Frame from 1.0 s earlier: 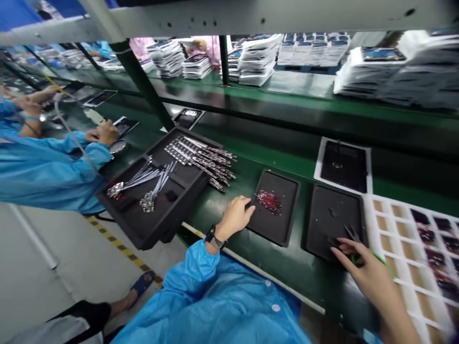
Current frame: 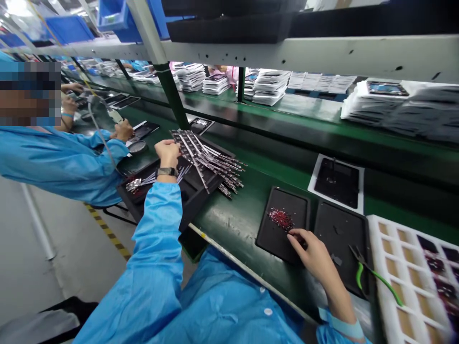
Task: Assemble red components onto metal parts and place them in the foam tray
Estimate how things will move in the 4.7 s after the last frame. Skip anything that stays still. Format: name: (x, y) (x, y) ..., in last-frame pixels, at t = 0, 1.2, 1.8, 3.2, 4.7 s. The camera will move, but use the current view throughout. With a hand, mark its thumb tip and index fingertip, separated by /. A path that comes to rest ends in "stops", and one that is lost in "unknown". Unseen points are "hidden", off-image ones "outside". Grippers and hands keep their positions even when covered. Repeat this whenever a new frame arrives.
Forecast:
circuit board panel frame: (192, 151) (259, 198) (251, 231) (239, 211) (237, 220)
left hand: (182, 140)/(180, 138) (243, 208)/(245, 198) (232, 212)/(238, 215) (239, 200)/(240, 200) (237, 198)/(236, 203)
right hand: (290, 236)/(289, 234) (289, 211)/(272, 222) (260, 212)/(257, 208) (251, 206)/(241, 209) (250, 196)/(249, 207)

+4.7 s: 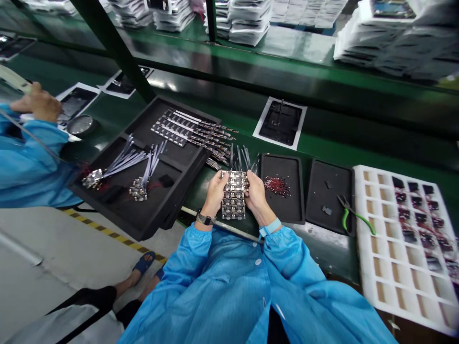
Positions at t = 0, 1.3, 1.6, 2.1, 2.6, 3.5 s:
circuit board panel frame: (235, 195) (240, 188) (236, 189) (237, 185) (227, 176) (238, 197)
left hand: (232, 173)/(231, 177) (234, 173)/(231, 172) (229, 179)/(231, 192) (229, 175)/(234, 185) (220, 169)/(222, 182) (231, 172)/(232, 184)
right hand: (247, 167)/(246, 179) (251, 186)/(250, 198) (247, 185)/(245, 197) (244, 180)/(240, 188) (242, 186)/(241, 194) (245, 170)/(243, 182)

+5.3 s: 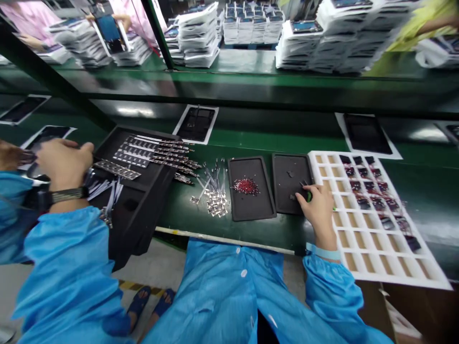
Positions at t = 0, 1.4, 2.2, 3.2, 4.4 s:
left hand: (96, 141)/(87, 150) (204, 197)/(205, 194) (243, 176)/(241, 177) (242, 179)/(243, 179) (243, 183)/(242, 183)
right hand: (299, 193)/(302, 189) (286, 187)/(288, 187) (248, 179)/(248, 182) (247, 181)/(246, 183) (245, 184)/(245, 186)

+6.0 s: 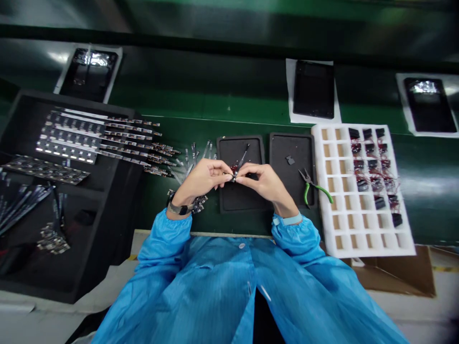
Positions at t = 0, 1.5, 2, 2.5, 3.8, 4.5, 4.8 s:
small circuit board with ribbon cable: (235, 175) (236, 179) (235, 185) (236, 187) (237, 189) (281, 119) (305, 73)
left hand: (234, 179)/(233, 178) (232, 178)/(234, 172) (234, 185)/(234, 185) (234, 188)/(236, 189) (235, 191)/(236, 191) (278, 127)/(306, 111) (300, 73)/(308, 67)
right hand: (238, 178)/(238, 179) (242, 178)/(241, 180) (238, 185)/(238, 189) (238, 190)/(237, 192) (238, 192)/(238, 193) (292, 149)/(291, 148) (300, 149)/(301, 154)

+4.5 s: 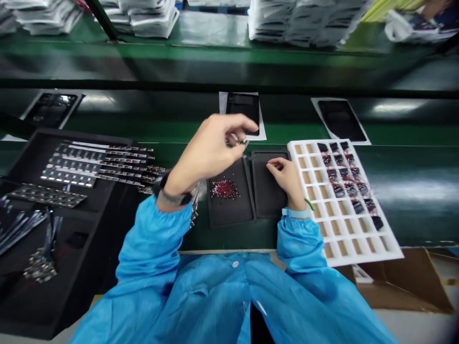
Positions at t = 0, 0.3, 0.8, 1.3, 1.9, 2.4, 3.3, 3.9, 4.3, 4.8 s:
small circuit board with ribbon cable: (242, 140) (266, 105) (226, 125) stops
small circuit board with ribbon cable: hidden hidden hidden hidden (184, 206) (230, 183) (239, 191) (237, 187) (236, 187) (237, 191)
left hand: (241, 147)/(258, 135) (262, 106)/(267, 101) (228, 138)/(231, 136) (183, 218)/(181, 209) (181, 210)/(176, 209) (227, 186)/(221, 182) (240, 191)/(233, 188) (236, 186)/(229, 184) (236, 186)/(228, 184) (237, 190)/(229, 187)
right hand: (269, 163)/(268, 162) (276, 162)/(278, 167) (265, 166)/(266, 166) (255, 164)/(252, 163) (253, 172)/(253, 167) (256, 180)/(255, 178) (265, 194)/(265, 197) (238, 189)/(240, 191) (238, 188)/(240, 191) (238, 193)/(239, 194)

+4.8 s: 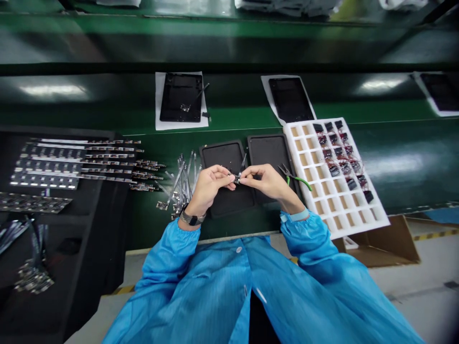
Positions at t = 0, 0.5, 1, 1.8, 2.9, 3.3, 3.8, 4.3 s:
small circuit board with ribbon cable: (237, 179) (237, 180) (177, 167) (178, 168) (219, 175) (220, 176) (220, 179) (221, 185)
left hand: (238, 177)/(229, 175) (238, 179)/(229, 177) (175, 166)/(169, 162) (176, 165)/(173, 163) (217, 175)/(218, 172) (218, 177)/(220, 175) (219, 179)/(220, 177) (222, 186)/(221, 183)
right hand: (239, 180)/(240, 181) (237, 183)/(240, 184) (224, 181)/(220, 180) (215, 171)/(216, 172) (220, 176)/(223, 183) (221, 179)/(221, 183) (220, 182)/(221, 185) (221, 188)/(223, 190)

